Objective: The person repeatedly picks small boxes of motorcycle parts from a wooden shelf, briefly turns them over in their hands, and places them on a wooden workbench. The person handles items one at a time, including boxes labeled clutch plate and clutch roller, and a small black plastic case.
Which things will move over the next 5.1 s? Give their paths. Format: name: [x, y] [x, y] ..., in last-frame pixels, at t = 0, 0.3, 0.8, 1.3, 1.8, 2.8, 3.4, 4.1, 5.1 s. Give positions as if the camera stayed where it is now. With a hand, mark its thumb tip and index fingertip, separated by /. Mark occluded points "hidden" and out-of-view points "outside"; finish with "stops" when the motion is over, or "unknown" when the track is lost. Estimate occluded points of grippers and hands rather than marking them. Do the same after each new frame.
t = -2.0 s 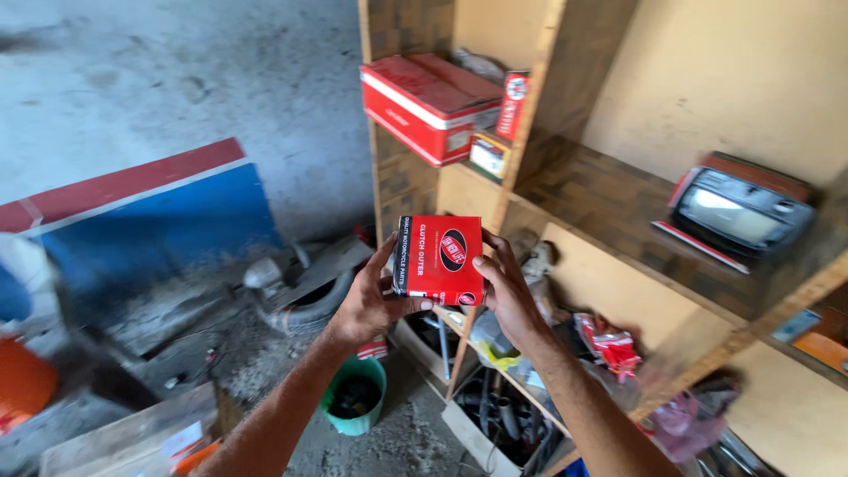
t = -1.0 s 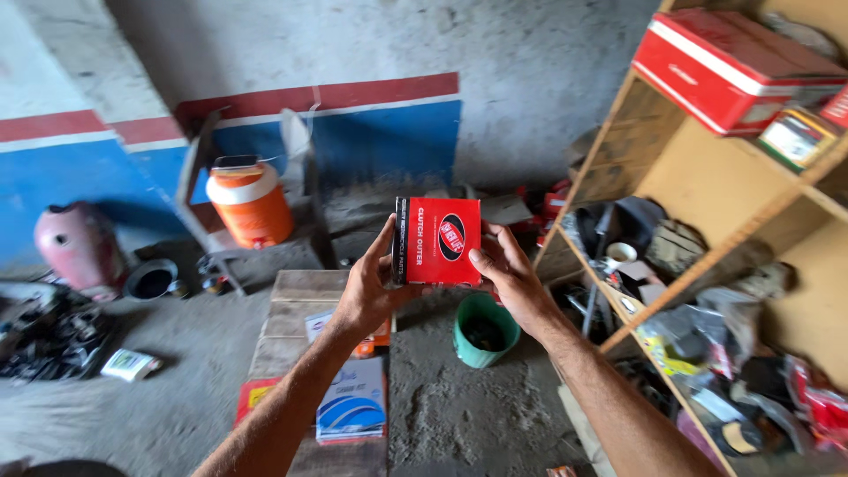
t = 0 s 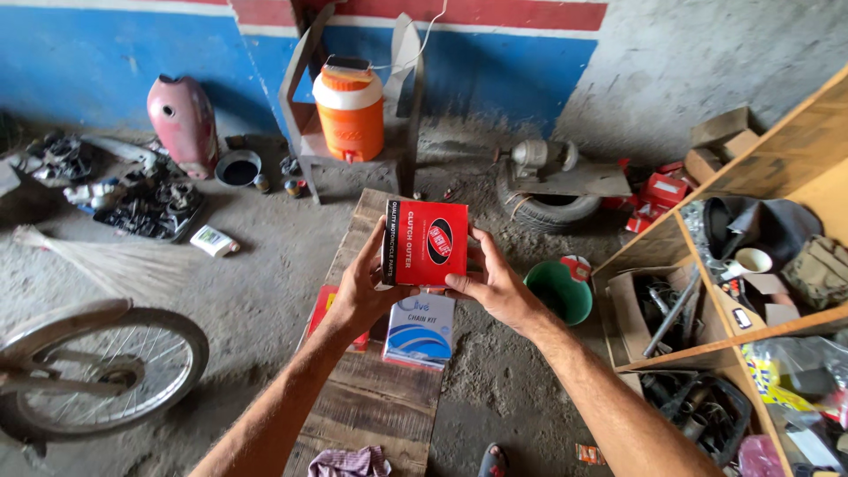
red clutch outer box: [427, 244] [389, 263] [367, 288] [340, 311] [325, 349] [334, 365] [312, 366] hidden hidden
left hand: [416, 291]/[381, 217] [383, 310]/[347, 240] [364, 325]/[324, 270] [338, 347]/[298, 298] [326, 383]/[288, 348] [331, 395]/[308, 372] [308, 368]/[283, 347] [334, 306]/[310, 268] [555, 227]/[546, 176]
right hand: [449, 278]/[460, 228] [411, 311]/[421, 243] [390, 330]/[399, 269] [364, 338]/[368, 287] [352, 370]/[349, 325] [361, 379]/[352, 344] [327, 364]/[323, 331] [349, 304]/[358, 260] [603, 243]/[660, 194]

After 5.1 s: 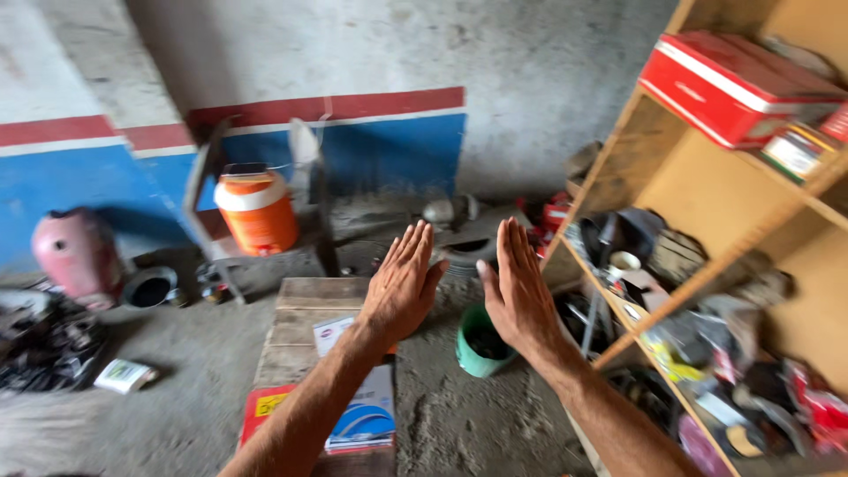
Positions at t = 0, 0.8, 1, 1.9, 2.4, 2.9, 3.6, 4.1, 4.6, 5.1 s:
left hand: [443, 264]/[426, 225] [680, 277]/[665, 232] [739, 297]/[725, 246] outside outside outside outside outside outside outside
right hand: [480, 266]/[507, 220] [729, 289]/[796, 251] [796, 308]/outside outside outside outside outside outside outside outside

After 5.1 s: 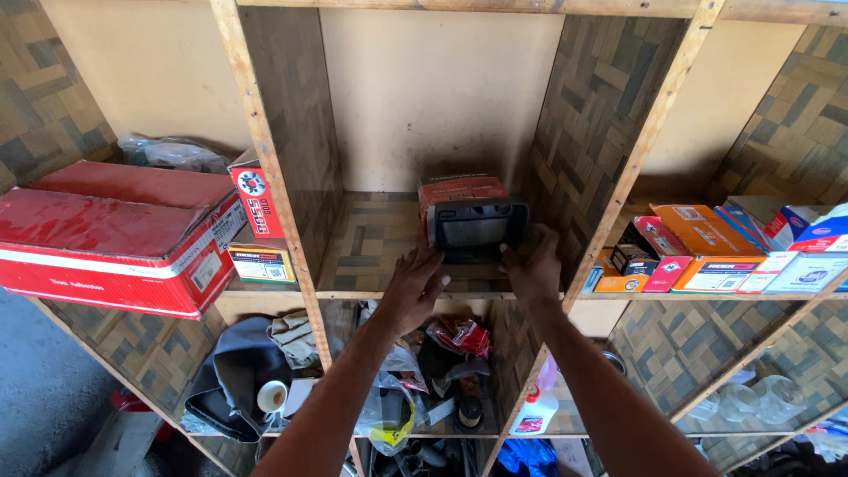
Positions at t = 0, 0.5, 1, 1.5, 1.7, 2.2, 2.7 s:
black plastic case with clear window: [476, 231] [472, 238] [473, 248] [478, 256] [482, 261] [480, 287] [468, 324]
left hand: [446, 276]/[440, 248] [438, 271]/[431, 241] [432, 272]/[428, 248] [451, 291]/[439, 266] [458, 303]/[439, 275] [451, 349]/[432, 306] [425, 398]/[402, 351]
right hand: [506, 248]/[531, 230] [505, 253]/[512, 238] [510, 262]/[511, 230] [517, 263]/[509, 228] [522, 261]/[509, 228] [568, 290]/[525, 242] [562, 320]/[511, 255]

